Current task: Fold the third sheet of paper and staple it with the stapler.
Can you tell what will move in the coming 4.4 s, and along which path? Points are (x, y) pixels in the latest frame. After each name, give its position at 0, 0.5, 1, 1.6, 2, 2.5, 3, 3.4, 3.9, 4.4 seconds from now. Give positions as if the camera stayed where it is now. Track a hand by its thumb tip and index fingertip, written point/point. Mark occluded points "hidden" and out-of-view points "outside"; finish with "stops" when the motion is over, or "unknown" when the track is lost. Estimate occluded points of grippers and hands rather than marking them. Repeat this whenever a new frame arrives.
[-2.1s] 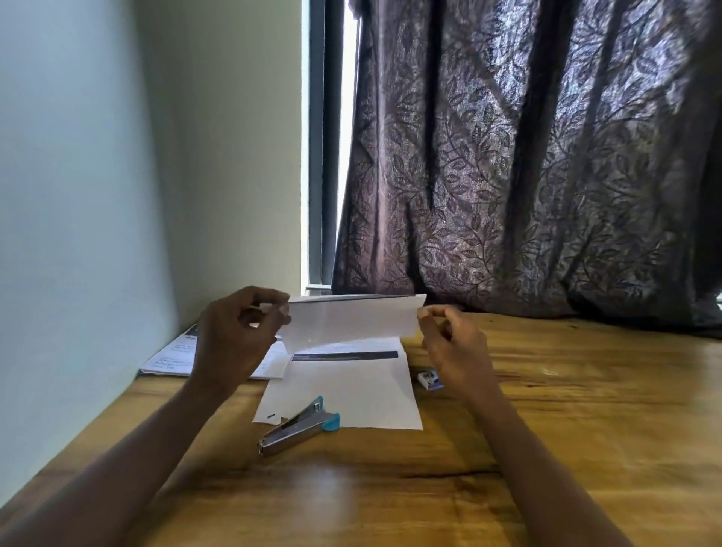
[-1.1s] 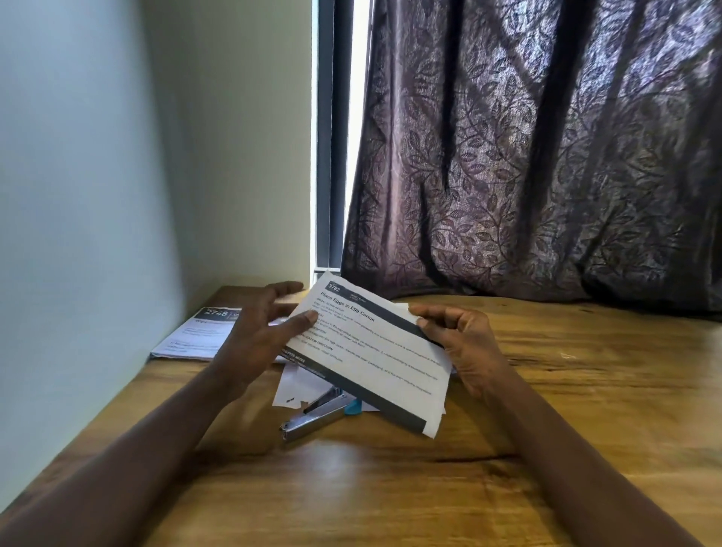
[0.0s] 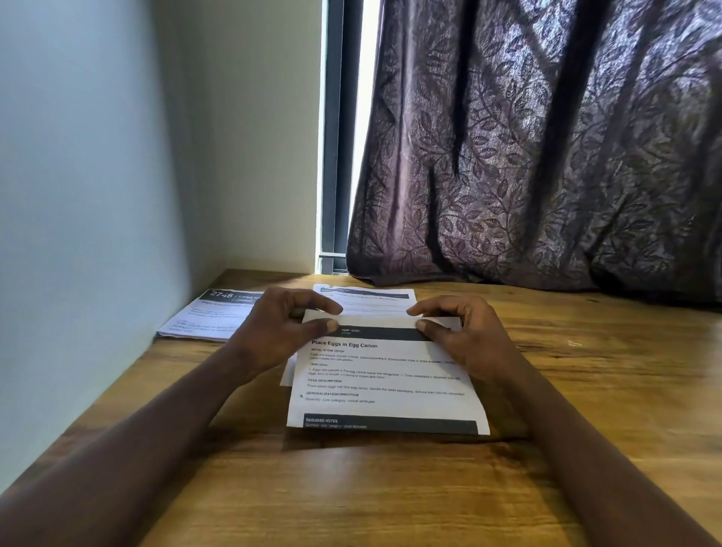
printed paper sheet titled 'Place Eggs in Egg Carton': (386, 376) (399, 388) (446, 372) (445, 366) (432, 367) (431, 372) (416, 391) (414, 404) (412, 401) (424, 398)
metal stapler with blue tips: (333, 393) (333, 393) (331, 399) (336, 302) (338, 297) (341, 312) (341, 315) (347, 314) (340, 314) (319, 317)
left hand: (333, 323)/(340, 310) (352, 327)/(358, 318) (365, 378)/(339, 354) (347, 310)/(344, 290) (340, 313)/(340, 274) (345, 324)/(351, 273) (344, 323)/(349, 290) (349, 332)/(354, 302) (347, 329)/(345, 302) (328, 328)/(308, 318)
right hand: (418, 321)/(410, 312) (374, 321)/(369, 316) (419, 310)/(416, 311) (411, 301)/(409, 302) (389, 316)/(390, 307) (383, 324)/(385, 311) (363, 329)/(380, 324) (352, 342)/(367, 334) (353, 345)/(364, 321) (384, 324)/(387, 325)

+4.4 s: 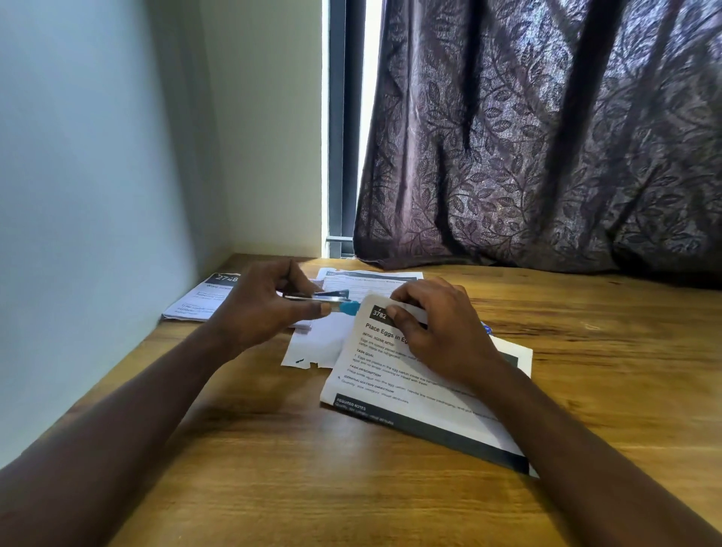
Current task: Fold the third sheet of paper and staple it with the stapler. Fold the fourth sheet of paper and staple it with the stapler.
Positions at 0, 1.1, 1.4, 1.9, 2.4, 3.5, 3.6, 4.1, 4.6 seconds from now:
printed paper sheet titled 'Place Eggs in Egg Carton': (429, 381) (352, 265) (273, 265) (195, 292) (148, 295) (216, 281) stops
printed paper sheet with torn edge titled 'Move Dry Clothes': (336, 327) (336, 327) (336, 327) (336, 327) (336, 327) (388, 306) (397, 297) (409, 277) (373, 265)
metal stapler with blue tips: (322, 299) (353, 344) stops
left hand: (330, 310)/(309, 300) (302, 266)/(307, 266) (264, 263)/(256, 257) (292, 312)/(274, 283) (287, 317)/(275, 303) (315, 314)/(331, 301) (315, 315)/(331, 301) (320, 290)/(300, 227) (309, 264)/(307, 258)
right hand: (388, 306)/(391, 307) (440, 257)/(462, 232) (393, 287)/(395, 268) (325, 294)/(340, 282) (301, 284)/(316, 296) (427, 265)/(419, 256) (436, 258)/(422, 250) (475, 224)/(469, 192) (425, 223)/(438, 178)

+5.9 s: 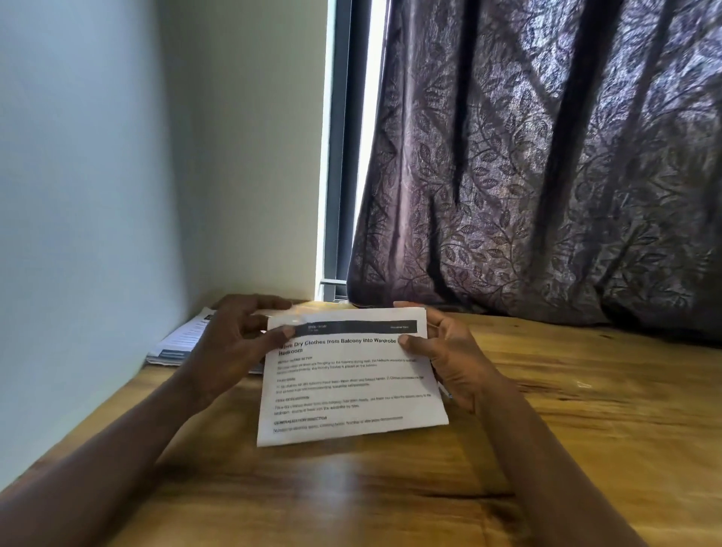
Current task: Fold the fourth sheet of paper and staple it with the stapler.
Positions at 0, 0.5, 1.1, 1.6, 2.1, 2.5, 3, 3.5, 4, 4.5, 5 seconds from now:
printed paper sheet with torn edge titled 'Move Dry Clothes': (352, 374) (351, 390) (366, 417) (399, 417) (479, 380) (422, 388) (375, 406) (367, 411) (356, 425) (360, 421) (362, 428)
metal stapler with blue tips: hidden hidden hidden hidden (364, 396) (291, 328) (310, 312) (314, 326) (314, 328) (318, 332) (318, 332)
left hand: (290, 329)/(287, 305) (293, 338)/(300, 320) (318, 360)/(328, 343) (332, 351)/(336, 339) (388, 415)/(376, 380) (304, 336)/(301, 323) (305, 305)/(314, 289) (316, 313)/(313, 313) (312, 318)/(318, 315) (320, 320)/(322, 321) (322, 321)/(324, 327)
right hand: (396, 342)/(395, 310) (387, 347)/(390, 299) (345, 359)/(346, 342) (379, 364)/(380, 359) (465, 327)/(464, 324) (406, 331)/(407, 326) (348, 345)/(348, 333) (336, 352)/(339, 336) (308, 363)/(321, 346) (312, 367)/(324, 347) (314, 365)/(326, 357)

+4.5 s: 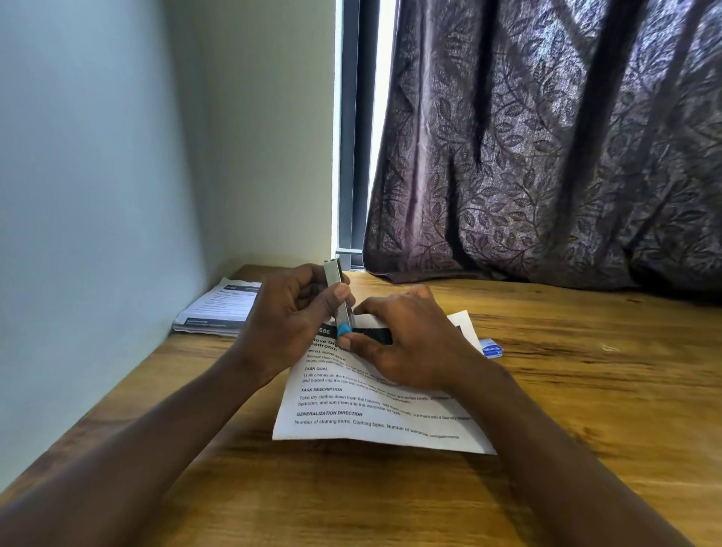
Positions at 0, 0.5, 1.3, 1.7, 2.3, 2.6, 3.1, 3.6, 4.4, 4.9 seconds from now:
printed paper sheet with torn edge titled 'Move Dry Clothes': (386, 383) (388, 390) (408, 391) (443, 357) (389, 317) (296, 280) (277, 296) (269, 301) (258, 305) (258, 305)
metal stapler with blue tips: (338, 299) (339, 299) (300, 278) (331, 382) (336, 385) (336, 385) (336, 385) (336, 385) (349, 375) (413, 325)
left hand: (342, 285)/(343, 287) (344, 286)/(346, 292) (295, 259)/(309, 263) (364, 354)/(351, 348) (315, 284)/(330, 288) (222, 252)/(235, 252) (235, 282)/(220, 267) (307, 336)/(313, 301) (379, 393)/(359, 364) (426, 332)/(412, 336)
right hand: (335, 331)/(346, 312) (337, 329)/(348, 323) (364, 326)/(379, 338) (406, 295)/(412, 302) (421, 263)/(432, 246) (369, 291)/(383, 268) (322, 306)/(330, 327) (326, 312)/(325, 314) (462, 332)/(486, 319) (506, 367)/(489, 342)

